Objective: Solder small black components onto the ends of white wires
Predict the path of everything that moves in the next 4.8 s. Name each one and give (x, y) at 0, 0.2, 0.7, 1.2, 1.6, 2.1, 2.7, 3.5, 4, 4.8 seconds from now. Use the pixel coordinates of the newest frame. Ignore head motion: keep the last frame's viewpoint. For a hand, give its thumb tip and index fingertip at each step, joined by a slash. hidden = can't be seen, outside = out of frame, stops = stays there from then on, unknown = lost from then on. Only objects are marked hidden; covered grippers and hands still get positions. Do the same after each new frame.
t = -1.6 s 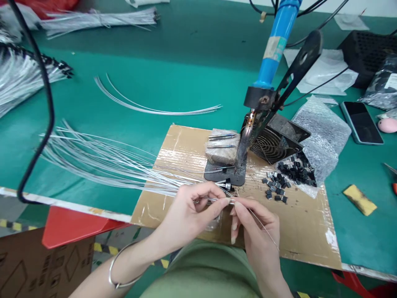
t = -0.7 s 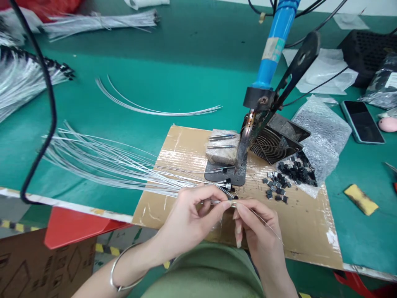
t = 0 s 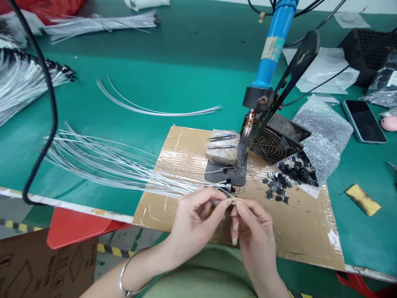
thin solder wire: (263, 226) (267, 225) (264, 227) (270, 224) (268, 223) (265, 225) (305, 239) (303, 228) (269, 221) (264, 214)
small black connector: hidden hidden hidden hidden hidden hidden (269, 194) (267, 196) (235, 196) (235, 192)
left hand: (227, 199)/(228, 210) (227, 197)/(227, 207) (227, 199)/(229, 210) (227, 201)/(229, 212) (225, 199)/(228, 209) (224, 197)/(228, 207) (225, 197)/(226, 200) (224, 192)/(225, 198) (227, 195)/(227, 203) (230, 190)/(230, 198)
right hand: (238, 201)/(232, 204) (243, 199)/(232, 196) (235, 204)/(231, 203) (238, 204)/(233, 209) (237, 203)/(233, 204) (238, 203)/(234, 202) (271, 196)/(272, 193) (265, 194)/(266, 198) (239, 189)/(237, 197) (261, 194)/(245, 183)

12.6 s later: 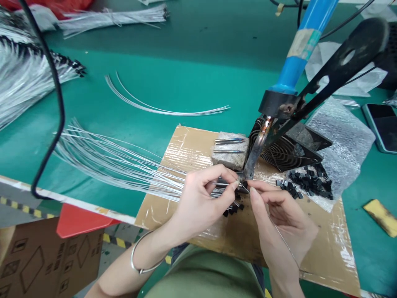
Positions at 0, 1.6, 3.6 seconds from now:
thin solder wire: (276, 228) (273, 232) (268, 235)
left hand: (234, 183)/(237, 190) (231, 185)/(233, 192) (187, 191)/(186, 199)
right hand: (253, 190)/(253, 203) (250, 196)/(251, 207) (263, 235)/(264, 208)

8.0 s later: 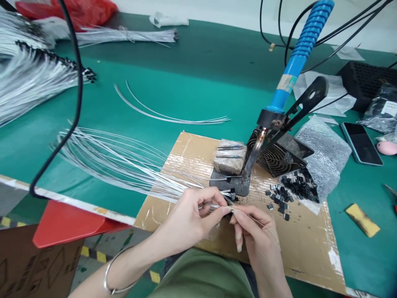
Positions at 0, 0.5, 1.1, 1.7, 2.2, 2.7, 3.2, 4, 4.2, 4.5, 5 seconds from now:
thin solder wire: (265, 228) (262, 228) (262, 230) (264, 230) (269, 228) (266, 230) (265, 231) (265, 229) (265, 230) (304, 244) (308, 247)
left hand: (231, 207)/(224, 217) (229, 204)/(225, 214) (234, 204)/(227, 212) (231, 204)/(227, 213) (228, 206)/(230, 216) (228, 204)/(232, 213) (229, 205)/(231, 216) (228, 204)/(231, 215) (230, 204)/(231, 215) (233, 202)/(232, 208) (230, 201)/(230, 205)
right hand: (235, 210)/(229, 213) (238, 207)/(230, 207) (239, 206)/(231, 205) (237, 208)/(232, 207) (238, 211)/(233, 215) (239, 209)/(232, 211) (241, 209)/(234, 210) (240, 207)/(234, 208) (240, 207)/(234, 208) (269, 209)/(267, 203) (276, 207)/(276, 207)

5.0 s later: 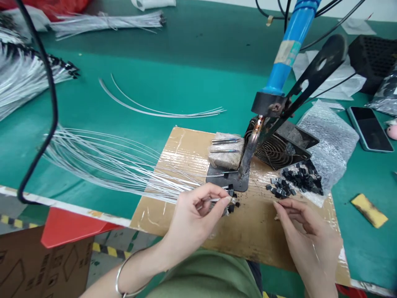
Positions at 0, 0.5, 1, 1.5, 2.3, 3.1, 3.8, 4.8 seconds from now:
white wire strands: (150, 179) (152, 179) (152, 180) (155, 179) (156, 178) (157, 172) stops
thin solder wire: (311, 243) (294, 230) (278, 228) (275, 229) (271, 231) (275, 226) (272, 219) (270, 221)
small black connector: (275, 202) (261, 201) (239, 201) (236, 200) (239, 195) (239, 180) stops
left hand: (227, 199)/(228, 203) (227, 196)/(226, 203) (230, 197)/(228, 205) (233, 200)/(231, 208) (233, 193)/(231, 200) (234, 179)/(232, 184) stops
right hand: (277, 203)/(277, 202) (261, 201)/(261, 202) (242, 198)/(240, 199) (239, 198)/(238, 199) (259, 201)/(252, 200) (252, 194)/(255, 209) (252, 191)/(255, 206) (250, 194)/(253, 206)

